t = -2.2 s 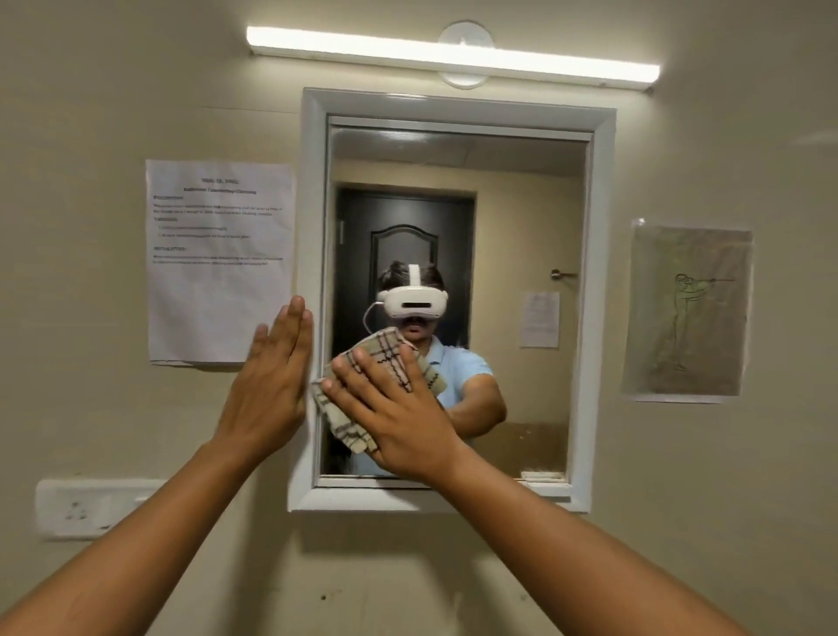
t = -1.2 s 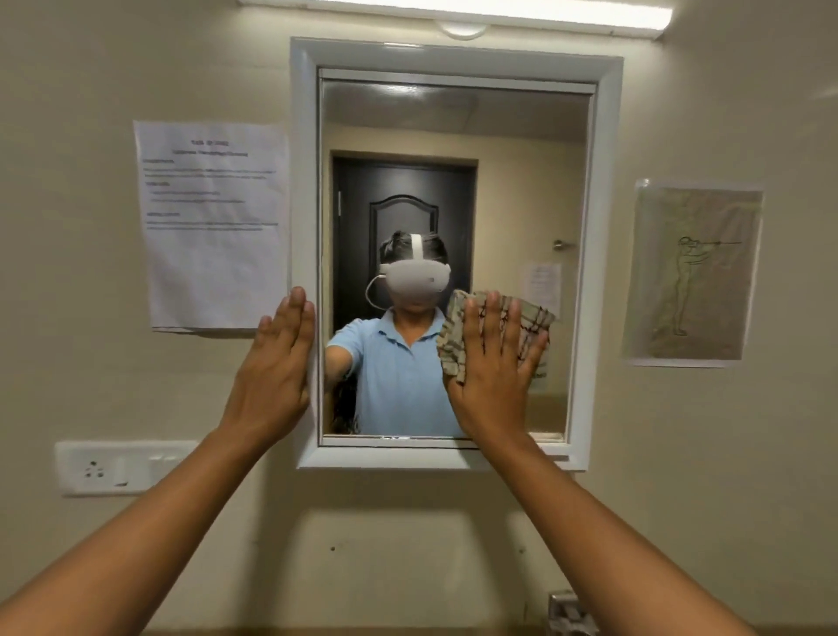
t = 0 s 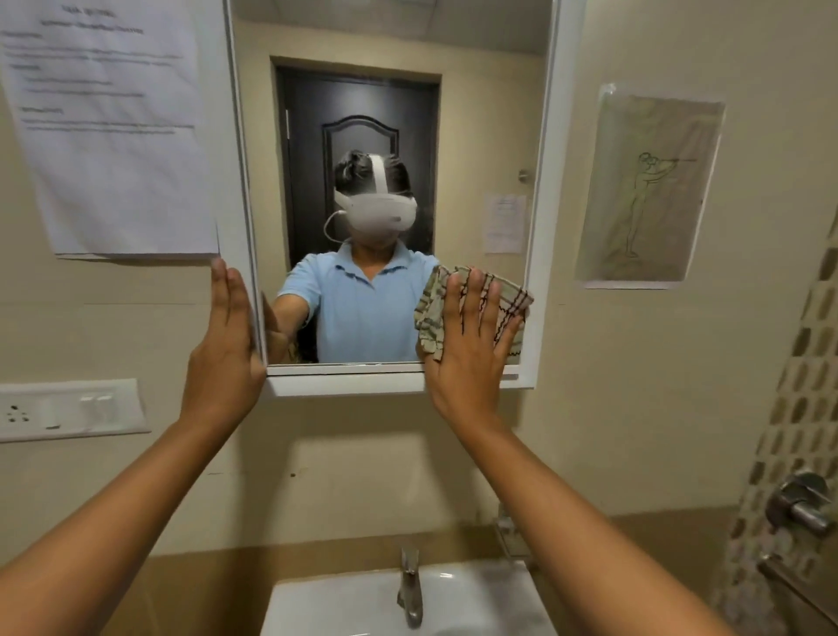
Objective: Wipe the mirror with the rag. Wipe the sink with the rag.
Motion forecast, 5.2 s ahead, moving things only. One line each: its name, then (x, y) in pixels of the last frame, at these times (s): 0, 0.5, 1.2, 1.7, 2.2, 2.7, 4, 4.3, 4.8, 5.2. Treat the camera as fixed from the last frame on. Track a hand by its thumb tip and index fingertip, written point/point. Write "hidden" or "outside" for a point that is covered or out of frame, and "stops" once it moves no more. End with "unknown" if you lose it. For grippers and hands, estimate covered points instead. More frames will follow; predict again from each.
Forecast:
beige plaid rag: (471, 315) (311, 337) (432, 382) (536, 313) (514, 388) (311, 427) outside outside (486, 624) (458, 598)
left hand: (256, 339)/(233, 268) (240, 337)/(231, 266) (245, 347)/(230, 269) (247, 347)/(229, 268) (248, 346)/(231, 270) (246, 344)/(228, 275) outside (459, 635)/outside (422, 614)/(418, 619) (407, 596)/(403, 592)
right hand: (433, 336)/(462, 278) (280, 378)/(261, 317) (432, 417)/(397, 382) (540, 330)/(520, 305) (510, 425)/(533, 363) (309, 456)/(328, 383) outside outside (485, 622)/(489, 601) outside/(461, 586)

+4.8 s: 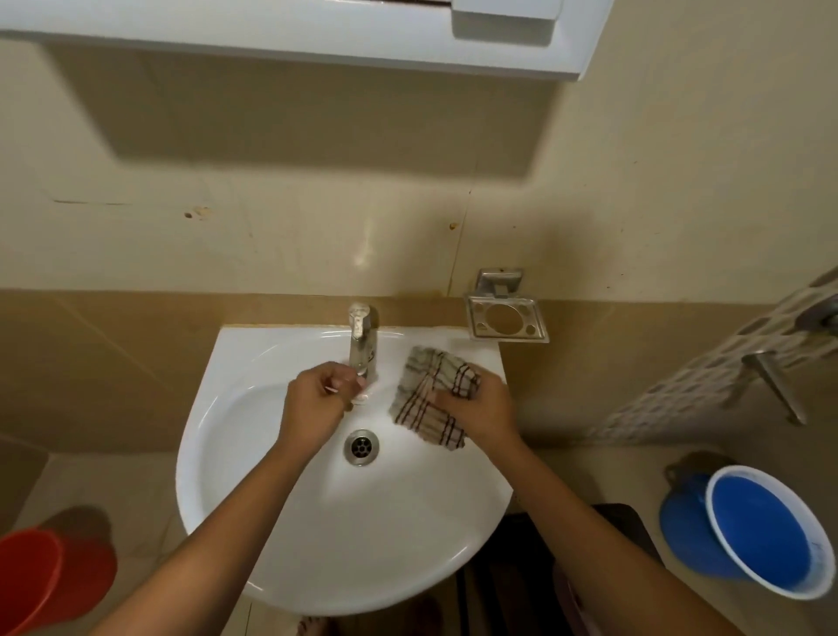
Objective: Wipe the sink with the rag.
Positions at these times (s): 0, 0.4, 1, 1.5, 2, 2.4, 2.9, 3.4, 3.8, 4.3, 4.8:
beige plaid rag: (433, 396) (416, 362) (411, 350) (482, 371) (487, 376) (501, 454) (369, 568) (439, 487) (440, 405) (445, 525) (265, 572)
left hand: (363, 380)/(359, 383) (355, 358)/(353, 353) (355, 360)/(351, 352) (354, 360)/(351, 354) (354, 360)/(351, 356) (356, 360)/(352, 356) (229, 481)/(224, 445) (190, 502)/(200, 458) (192, 503)/(200, 453) (200, 500)/(204, 455) (191, 494)/(200, 450)
right hand: (433, 394)/(442, 377) (425, 400)/(421, 352) (382, 376)/(383, 347) (463, 401)/(459, 362) (473, 410)/(462, 371) (477, 490)/(473, 469) (308, 587)/(329, 566) (404, 515)/(403, 487) (447, 446)/(431, 427) (395, 546)/(397, 535) (219, 623)/(237, 550)

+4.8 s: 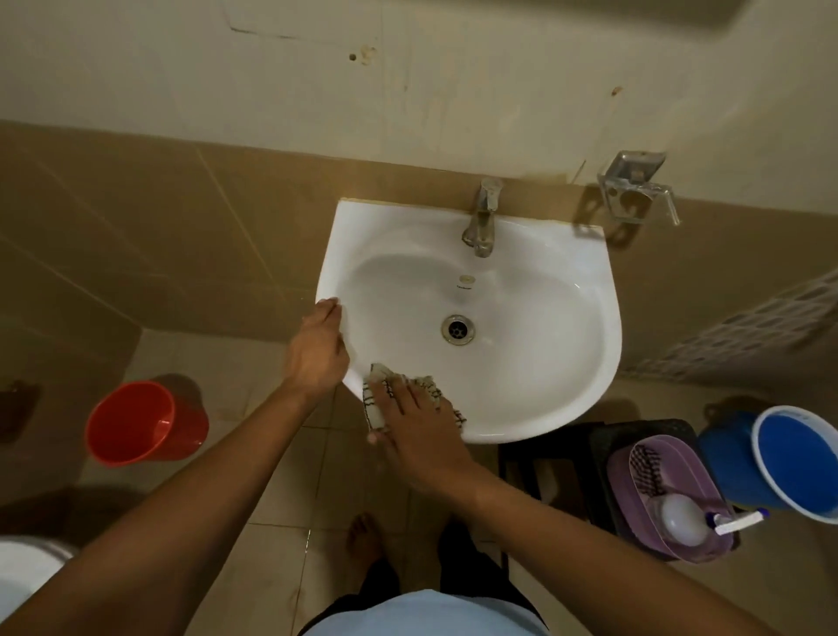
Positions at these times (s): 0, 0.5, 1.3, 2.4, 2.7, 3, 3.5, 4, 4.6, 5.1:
beige plaid rag: (406, 400) (402, 398) (386, 383) (435, 242) (404, 241) (423, 259) (530, 258) (537, 299) (379, 292) (413, 354)
left hand: (332, 337)/(335, 302) (372, 347)/(380, 329) (415, 389)/(361, 357) (465, 248)/(437, 229) (414, 266)/(402, 221) (452, 275)/(432, 238) (553, 266)/(536, 234) (514, 311)/(556, 297) (374, 299)/(396, 284) (430, 365)/(423, 332)
right hand: (374, 430)/(379, 383) (364, 404)/(361, 379) (496, 411)/(501, 423) (496, 413)/(502, 413) (505, 409)/(512, 406) (545, 395)/(543, 395) (544, 396)/(542, 396) (544, 402)/(544, 399) stops

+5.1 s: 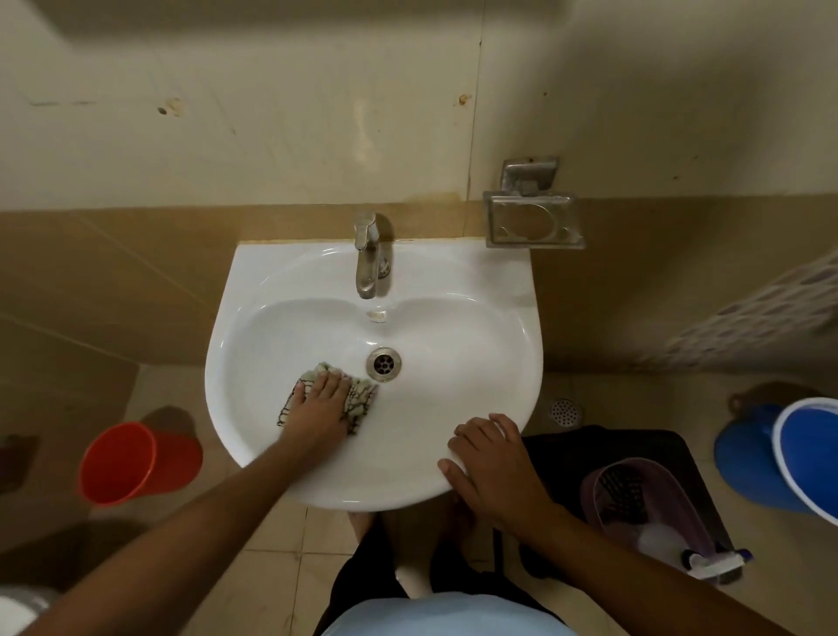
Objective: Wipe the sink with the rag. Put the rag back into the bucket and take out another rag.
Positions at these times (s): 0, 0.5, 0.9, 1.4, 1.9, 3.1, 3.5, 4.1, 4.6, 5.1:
beige plaid rag: (330, 399) (429, 368) (405, 453) (327, 459) (386, 469) (326, 483) (433, 484) (675, 568) (669, 575) (652, 556)
left hand: (347, 410)/(343, 372) (446, 373)/(426, 339) (403, 459)/(415, 429) (324, 473)/(333, 443) (375, 453)/(389, 461) (260, 435)/(372, 411) (407, 443)/(457, 433) (667, 552)/(678, 508) (673, 539)/(668, 522) (641, 499)/(624, 483)
right hand: (446, 455)/(455, 452) (447, 457)/(455, 452) (472, 428)/(467, 435) (459, 441)/(462, 447) (448, 471)/(446, 465) (342, 421)/(359, 417) (450, 471)/(470, 445) (693, 579)/(687, 540) (686, 587)/(704, 565) (672, 566)/(695, 558)

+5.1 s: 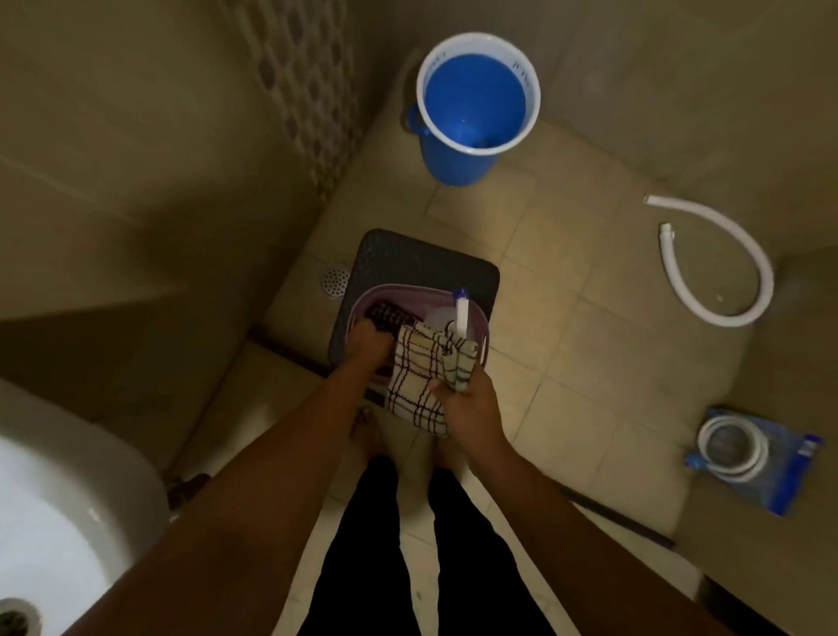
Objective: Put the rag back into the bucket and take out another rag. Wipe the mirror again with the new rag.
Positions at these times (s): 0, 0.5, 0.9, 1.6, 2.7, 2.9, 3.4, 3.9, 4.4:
beige plaid rag: (429, 375) (444, 382) (447, 381) (389, 328) (396, 330) (395, 331) (399, 377) (413, 534) hidden
dark purple checkered rag: (388, 317) (395, 319) (400, 320) (307, 346) (332, 353) (337, 354) (364, 343) (237, 428) outside
left hand: (393, 332)/(378, 329) (415, 322)/(382, 328) (410, 327)/(391, 316) (313, 340)/(300, 333) (339, 343)/(325, 335) (343, 342)/(330, 335) (368, 328)/(350, 313) (206, 480)/(213, 408) unknown
right hand: (433, 382)/(442, 348) (449, 386)/(460, 358) (451, 387)/(459, 357) (402, 320)/(393, 315) (385, 359)/(396, 347) (392, 354)/(391, 352) (373, 317)/(364, 309) (258, 420)/(228, 369) unknown

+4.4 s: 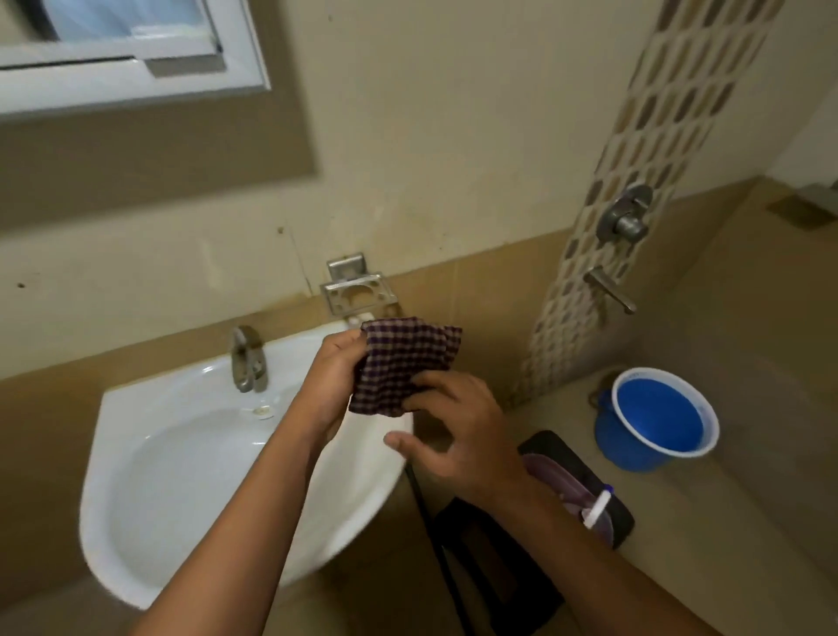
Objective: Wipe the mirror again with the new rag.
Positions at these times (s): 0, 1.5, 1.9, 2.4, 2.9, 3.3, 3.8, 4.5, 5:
dark purple checkered rag: (401, 363) (3, 149) outside hidden hidden hidden hidden hidden hidden
left hand: (384, 334)/(406, 335) outside outside unknown
right hand: (389, 429)/(407, 401) outside outside unknown

